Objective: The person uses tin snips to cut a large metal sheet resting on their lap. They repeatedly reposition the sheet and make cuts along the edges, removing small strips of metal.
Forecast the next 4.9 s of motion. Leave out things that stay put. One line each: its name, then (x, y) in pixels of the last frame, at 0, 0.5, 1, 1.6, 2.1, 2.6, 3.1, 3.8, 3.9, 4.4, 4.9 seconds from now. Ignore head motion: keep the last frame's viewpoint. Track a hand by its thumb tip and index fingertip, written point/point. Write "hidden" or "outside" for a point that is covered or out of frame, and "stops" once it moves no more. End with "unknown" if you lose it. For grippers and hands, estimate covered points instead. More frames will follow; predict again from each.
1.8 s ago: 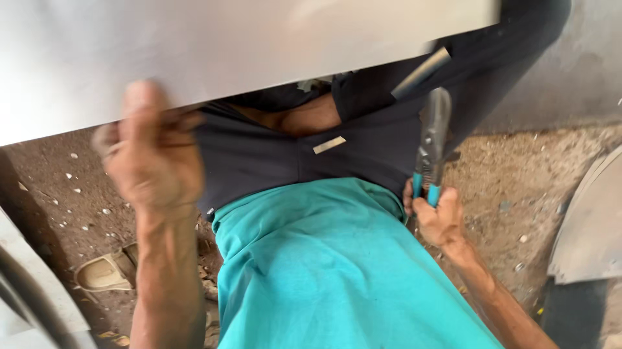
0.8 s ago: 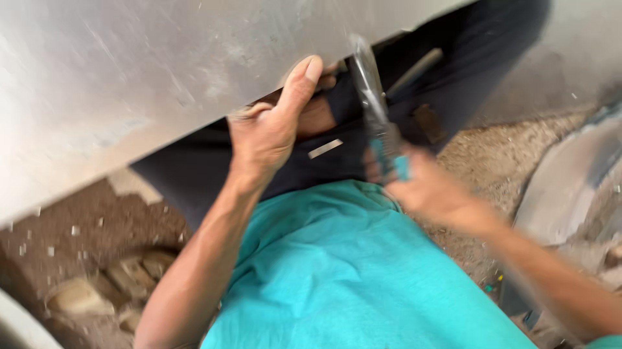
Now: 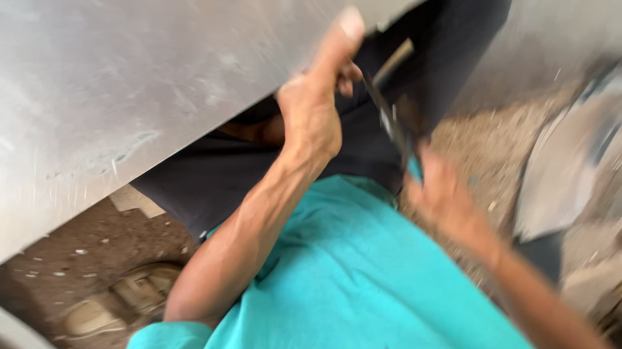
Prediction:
large metal sheet with printed text: (146, 82) (140, 84) (190, 79) (155, 61) (169, 71) (179, 78) (177, 83) (167, 69) (168, 79) (148, 75) (179, 91)
teal-handled tin snips: (398, 136) (363, 163) (363, 163) (407, 154) (367, 119) (341, 109) (360, 96) (377, 104) (392, 95) (372, 178) (372, 178)
small dark notched metal marking gauge: (410, 112) (410, 112) (410, 112) (410, 112) (410, 112) (410, 112) (410, 112) (410, 112) (410, 112) (410, 112) (410, 95)
left hand: (338, 40)/(347, 53) (277, 127)/(250, 73) (15, 288)/(14, 288) (213, 86)/(217, 72) (258, 70)/(267, 70) (242, 100)/(249, 92) (254, 91)/(255, 83) (310, 47)/(310, 45) (325, 38)/(325, 45) (291, 98)/(277, 83) (46, 245)/outside
right hand: (410, 176)/(417, 166) (341, 126)/(335, 106) (419, 38)/(421, 66) (418, 182)/(412, 162) (404, 158)/(373, 135) (390, 149)/(368, 133) (401, 137)/(386, 129) (388, 147)/(392, 138) (408, 147)/(412, 140) (392, 178)/(406, 162) (357, 63)/(372, 82)

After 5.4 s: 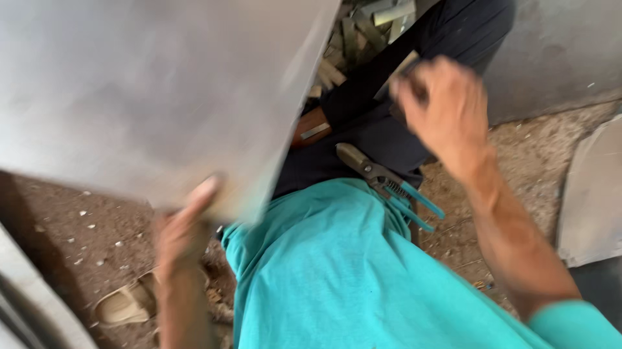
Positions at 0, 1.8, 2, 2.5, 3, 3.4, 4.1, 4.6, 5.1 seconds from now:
large metal sheet with printed text: (165, 92) (206, 84) (207, 71) (265, 56) (294, 57) (297, 59) (288, 62) (194, 76) (210, 87)
teal-handled tin snips: (383, 179) (383, 179) (383, 179) (383, 189) (405, 163) (399, 152) (411, 146) (342, 157) (315, 152)
small dark notched metal marking gauge: (413, 85) (351, 44) (373, 77) (410, 132) stops
left hand: (213, 187)/(210, 180) (306, 110)/(310, 133) (307, 117)/(311, 127) (337, 98)/(340, 99) (380, 82)/(385, 87) (372, 85)/(376, 89) (396, 65)/(391, 65) (165, 132)/(160, 127) (218, 156)/(223, 155)
right hand: (386, 87)/(405, 78) (331, 45)/(320, 43) (343, 179)/(329, 178) (392, 215)/(410, 194) (405, 219)/(382, 192) (395, 207)/(379, 184) (402, 204)/(386, 193) (376, 190)/(351, 169) (353, 183)/(329, 169)

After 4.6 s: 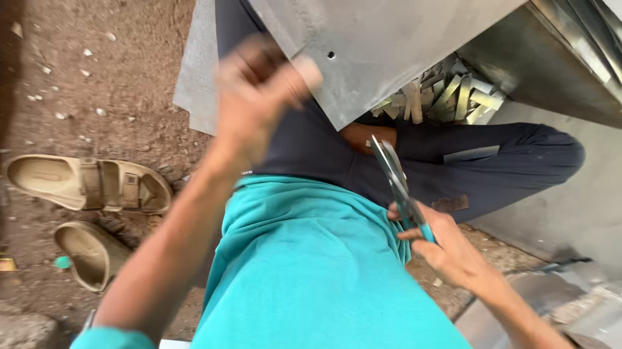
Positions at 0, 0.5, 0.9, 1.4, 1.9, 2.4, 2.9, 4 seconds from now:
large metal sheet with printed text: (379, 44) (374, 61) (371, 59) (340, 50) (355, 55) (338, 7) outside (409, 78)
teal-handled tin snips: (400, 192) (389, 175) (382, 166) (375, 162) (398, 191) (421, 148) (367, 98) (434, 206)
small rectangular metal strip: hidden hidden hidden (330, 123) (267, 112) hidden hidden hidden
left hand: (314, 69)/(304, 57) (332, 124)/(330, 125) (335, 130)/(328, 133) (336, 149)/(329, 149) (302, 105)/(294, 84) (281, 73)/(292, 67) (229, 75)/(235, 45) (464, 164)/(458, 154)
right hand: (410, 238)/(393, 205) (407, 223)/(383, 195) (399, 210)/(387, 197) (393, 193)/(386, 188) (406, 216)/(406, 212) (441, 186)/(422, 165) (406, 136)/(385, 121) (399, 249)/(396, 212)

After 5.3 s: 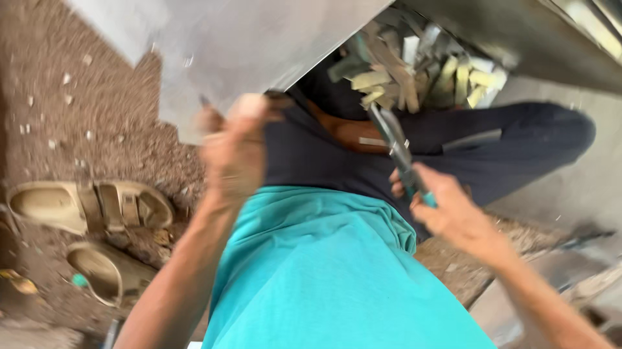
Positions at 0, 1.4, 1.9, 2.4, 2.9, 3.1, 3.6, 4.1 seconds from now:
large metal sheet with printed text: (233, 44) (262, 59) (268, 52) (260, 58) (266, 56) (269, 56) (246, 1) outside
teal-handled tin snips: (401, 160) (354, 136) (390, 113) (343, 147) (361, 117) (323, 150) (317, 142) (389, 207)
left hand: (259, 103)/(243, 82) (295, 82)/(295, 78) (276, 88)/(280, 84) (273, 89)/(272, 83) (247, 93)/(246, 82) (227, 102)/(221, 80) (152, 45)/(172, 45) (348, 109)/(353, 78)
right hand: (414, 207)/(396, 180) (355, 182)/(347, 170) (430, 156)/(414, 142) (355, 208)/(337, 174) (376, 165)/(366, 145) (345, 203)/(328, 175) (348, 188)/(344, 176) (412, 218)/(415, 194)

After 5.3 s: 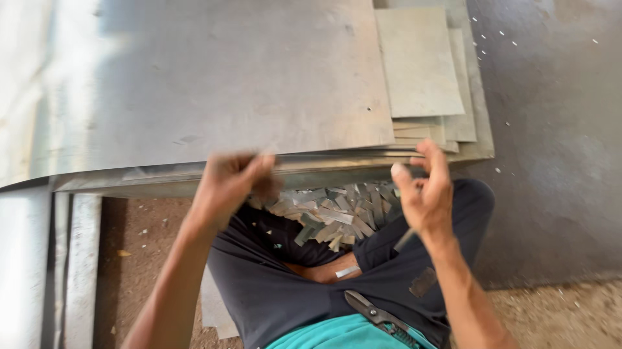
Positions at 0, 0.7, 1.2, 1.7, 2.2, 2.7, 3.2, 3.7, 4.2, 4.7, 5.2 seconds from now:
teal-handled tin snips: (381, 318) (381, 318) (381, 318) (381, 318) (381, 318) (381, 318) (381, 318) (381, 318) (408, 346) (427, 295) (420, 279)
large plain metal sheet: (214, 82) (235, 111) (346, 172) (374, 186) (374, 190) (377, 190) (380, 191) (386, 196) (368, 225) (298, 253) (299, 253)
small dark notched metal marking gauge: (423, 282) (423, 282) (423, 282) (506, 268) (428, 244) (514, 255) (490, 248) (453, 264) stops
left hand: (270, 158)/(275, 163) (186, 200)/(199, 207) (306, 229)/(312, 242) (390, 226)/(439, 218) (381, 240)/(430, 221) (397, 231)/(436, 220) (394, 232)/(430, 222) (402, 238)/(440, 226) (393, 249)/(394, 252) (338, 287)/(334, 272) (343, 287)/(335, 277)
right hand: (400, 166)/(424, 140) (437, 196)/(431, 189) (528, 253)/(485, 262) (492, 276)/(496, 269) (434, 244)/(437, 241) (505, 245)/(505, 243) (485, 245)/(488, 241) (456, 263)/(461, 258) outside (472, 341)/(433, 312) (465, 308)/(445, 300)

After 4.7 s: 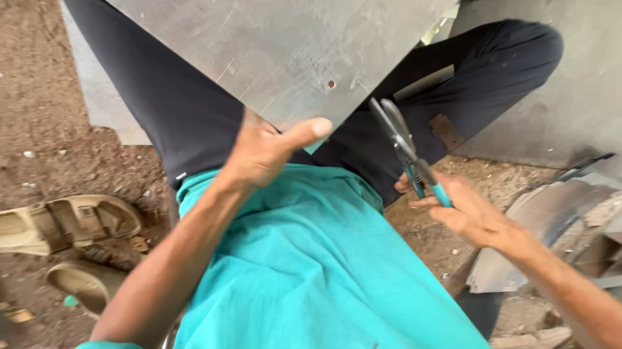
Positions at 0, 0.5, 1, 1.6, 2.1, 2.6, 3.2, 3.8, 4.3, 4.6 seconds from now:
teal-handled tin snips: (410, 160) (415, 141) (428, 162) (399, 158) (412, 144) (430, 123) (425, 159) (407, 129) (409, 182) (396, 167)
large plain metal sheet: (282, 53) (287, 61) outside (392, 23) (375, 12) (371, 10) outside outside outside outside
left hand: (316, 127)/(311, 104) (323, 129)/(311, 111) (436, 85)/(433, 83) (445, 98)/(437, 94) (433, 98)/(425, 100) (431, 108)/(423, 104) (446, 69)/(430, 69) (462, 82)/(455, 71) (432, 75)/(430, 70) (285, 60)/(274, 50)
right hand: (435, 213)/(403, 176) (450, 185)/(426, 169) (407, 226)/(389, 183) (379, 208)/(369, 185) (392, 180)/(384, 167) (404, 158)/(395, 151) (391, 197)/(386, 165) (386, 162)/(382, 141) (398, 219)/(389, 196) (419, 209)/(397, 185)

